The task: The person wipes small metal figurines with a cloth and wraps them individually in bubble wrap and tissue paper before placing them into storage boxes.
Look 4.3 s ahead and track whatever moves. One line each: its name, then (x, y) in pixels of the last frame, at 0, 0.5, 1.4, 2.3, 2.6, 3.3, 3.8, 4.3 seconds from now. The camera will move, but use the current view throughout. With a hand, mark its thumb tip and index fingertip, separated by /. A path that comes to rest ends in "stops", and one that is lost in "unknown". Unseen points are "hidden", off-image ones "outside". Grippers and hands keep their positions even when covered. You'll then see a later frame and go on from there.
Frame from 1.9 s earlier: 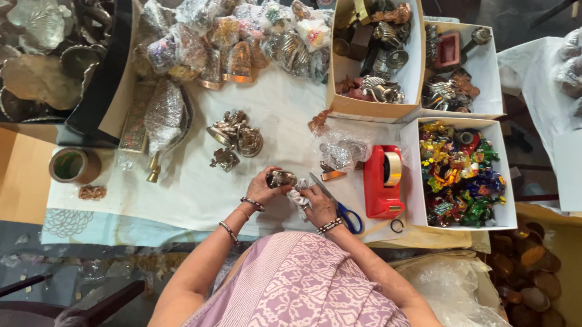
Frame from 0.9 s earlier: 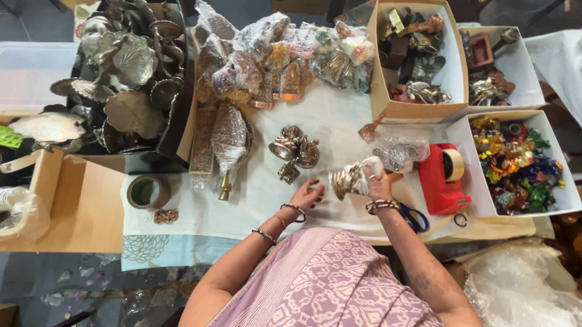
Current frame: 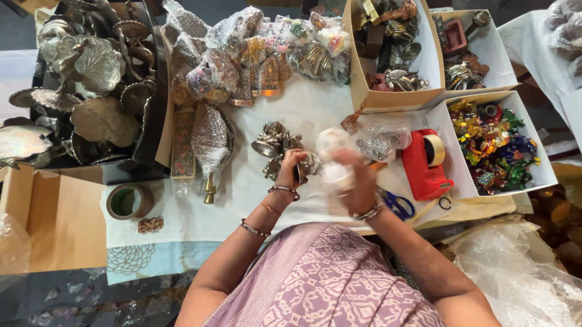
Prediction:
white cloth: (335, 159) (307, 149) (335, 141) (348, 129) (320, 161) (348, 157) (357, 147) (352, 150)
silver deity figurine: (307, 166) (305, 170) (309, 158) (310, 162) (305, 164) (321, 171) (330, 161) (315, 150)
left hand: (299, 157)/(301, 154) (309, 163)/(304, 158) (288, 146)/(312, 147) (283, 144)/(323, 147) (291, 145)/(316, 145) (316, 157)/(334, 157) (302, 151)/(329, 153) (304, 149)/(315, 151)
right hand: (327, 171)/(337, 152) (312, 160)/(310, 151) (334, 156)/(338, 136) (356, 135)/(348, 122) (319, 170)/(322, 144) (340, 173)/(348, 151) (344, 152)/(343, 150) (343, 160)/(348, 142)

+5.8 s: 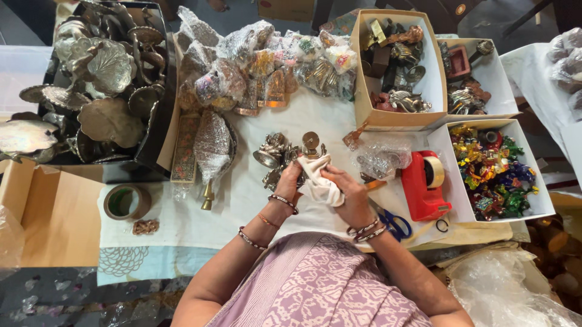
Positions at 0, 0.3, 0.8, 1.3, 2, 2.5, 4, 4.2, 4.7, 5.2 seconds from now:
white cloth: (320, 181) (307, 167) (307, 178) (348, 176) (341, 171) (294, 171) (341, 180) (352, 168) (325, 162) (339, 177)
silver deity figurine: (311, 154) (307, 152) (301, 149) (338, 166) (306, 175) hidden (317, 173) (312, 171) (314, 185) (299, 162)
left hand: (299, 158)/(313, 158) (312, 170)/(317, 164) (280, 150)/(300, 152) (324, 177)/(323, 160) (291, 161)/(312, 159) (291, 164)/(306, 155) (319, 169)/(324, 168) (300, 163)/(312, 162) (309, 170)/(316, 163) (289, 157)/(293, 150)
right hand: (325, 192)/(327, 169) (315, 188)/(316, 154) (318, 192)/(314, 169) (340, 172)/(326, 165) (334, 180)/(336, 174) (314, 193)/(302, 162) (329, 187)/(332, 182) (354, 165)/(353, 169) (334, 181)/(326, 164) (351, 178)/(341, 172)

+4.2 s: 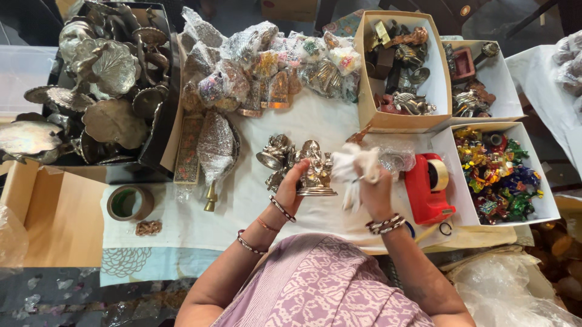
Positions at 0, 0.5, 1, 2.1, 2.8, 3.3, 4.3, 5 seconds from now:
white cloth: (354, 167) (327, 161) (341, 177) (360, 171) (331, 177) (350, 174) (336, 168) (337, 180)
silver deity figurine: (314, 171) (315, 184) (301, 162) (317, 170) (301, 159) (328, 176) (322, 181) (314, 169)
left hand: (302, 163)/(313, 162) (311, 170)/(317, 163) (290, 156)/(295, 149) (303, 161)/(316, 162) (288, 147)/(304, 150) (315, 170)/(310, 154) (324, 169)/(328, 162) (297, 152)/(307, 147)
right hand: (355, 165)/(354, 168) (335, 180)/(328, 163) (352, 177)/(343, 171) (355, 177)/(359, 168) (336, 184)/(329, 177) (332, 180)/(331, 172) (324, 179)/(336, 152) (330, 178)/(320, 178)

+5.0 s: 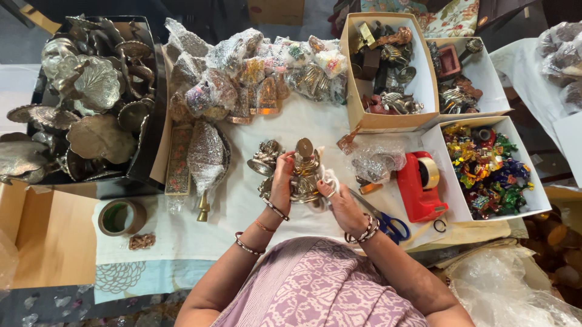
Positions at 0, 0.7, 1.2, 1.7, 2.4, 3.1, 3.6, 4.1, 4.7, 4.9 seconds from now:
white cloth: (328, 183) (308, 178) (312, 193) (328, 190) (329, 184) (315, 177) (329, 161) (313, 178) (319, 176) (330, 167)
silver deity figurine: (305, 173) (302, 195) (292, 169) (305, 185) (304, 177) (288, 165) (306, 167) (295, 170) (292, 168) (311, 189)
left hand: (286, 157)/(297, 151) (293, 170)/(308, 172) (275, 156)/(290, 152) (285, 161)/(310, 157) (301, 166)/(303, 168) (277, 154)/(285, 153) (293, 162)/(291, 154) (277, 157)/(300, 160) (273, 151)/(292, 151) (303, 160)/(315, 165)
right hand: (320, 181)/(311, 181) (310, 194)/(307, 177) (317, 200)/(309, 190) (317, 192)/(310, 182) (321, 187)/(323, 172) (323, 187)/(315, 179) (313, 185)/(318, 176) (320, 194)/(319, 184) (322, 182)/(322, 178) (323, 165)/(327, 161)

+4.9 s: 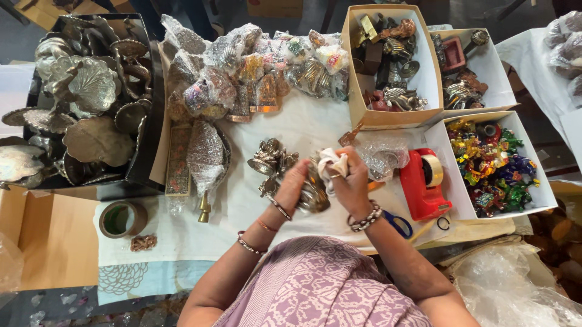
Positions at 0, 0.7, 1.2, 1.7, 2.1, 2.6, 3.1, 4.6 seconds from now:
white cloth: (332, 166) (326, 186) (311, 171) (334, 188) (334, 186) (325, 158) (328, 144) (334, 191)
silver deity figurine: (313, 188) (304, 170) (310, 188) (307, 198) (307, 212) (313, 162) (315, 153) (316, 152)
copper figurine: (348, 137) (348, 137) (348, 137) (348, 137) (348, 137) (348, 137) (348, 137) (310, 195)
left hand: (305, 159)/(316, 164) (270, 159)/(293, 157) (299, 166)/(309, 161) (304, 171)/(320, 185) (312, 185)/(327, 198) (294, 193)/(301, 195) (291, 197)/(294, 198) (319, 206)/(315, 186)
right hand: (325, 165)/(329, 160) (324, 175)/(316, 180) (318, 181)/(317, 172) (325, 187)/(327, 170) (329, 193)/(323, 186) (321, 157)/(330, 152) (328, 145)/(329, 137) (341, 179)/(336, 178)

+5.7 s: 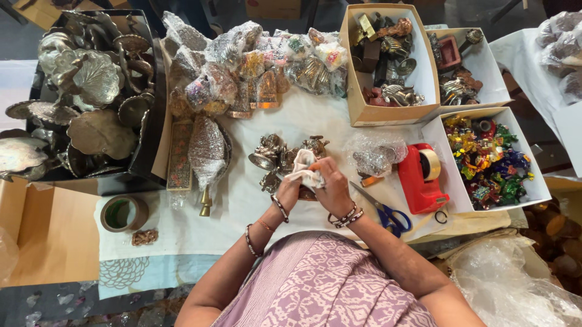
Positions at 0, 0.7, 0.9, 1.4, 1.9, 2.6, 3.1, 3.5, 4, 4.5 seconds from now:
white cloth: (305, 170) (327, 166) (343, 165) (333, 186) (320, 162) (315, 172) (318, 168) (313, 173) (340, 166) (351, 168)
copper figurine: (306, 191) (318, 190) (316, 182) (302, 166) (311, 186) (305, 184) (318, 194) (310, 168) (320, 181) (329, 175)
left hand: (300, 179)/(310, 176) (314, 178)/(320, 182) (309, 178)/(315, 184) (293, 164)/(303, 170) (305, 176)/(312, 180) (300, 173)/(308, 175) (318, 183)/(322, 186) (302, 169)/(308, 163) (318, 176)/(325, 179) (334, 210)/(325, 168)
right hand: (309, 179)/(312, 169) (335, 164)/(333, 152) (343, 164)/(345, 158) (340, 194)/(337, 186) (322, 165)/(326, 155) (314, 183)/(318, 174) (320, 171)/(324, 163) (320, 184)/(320, 173) (328, 169)/(326, 169) (334, 164)/(335, 170)

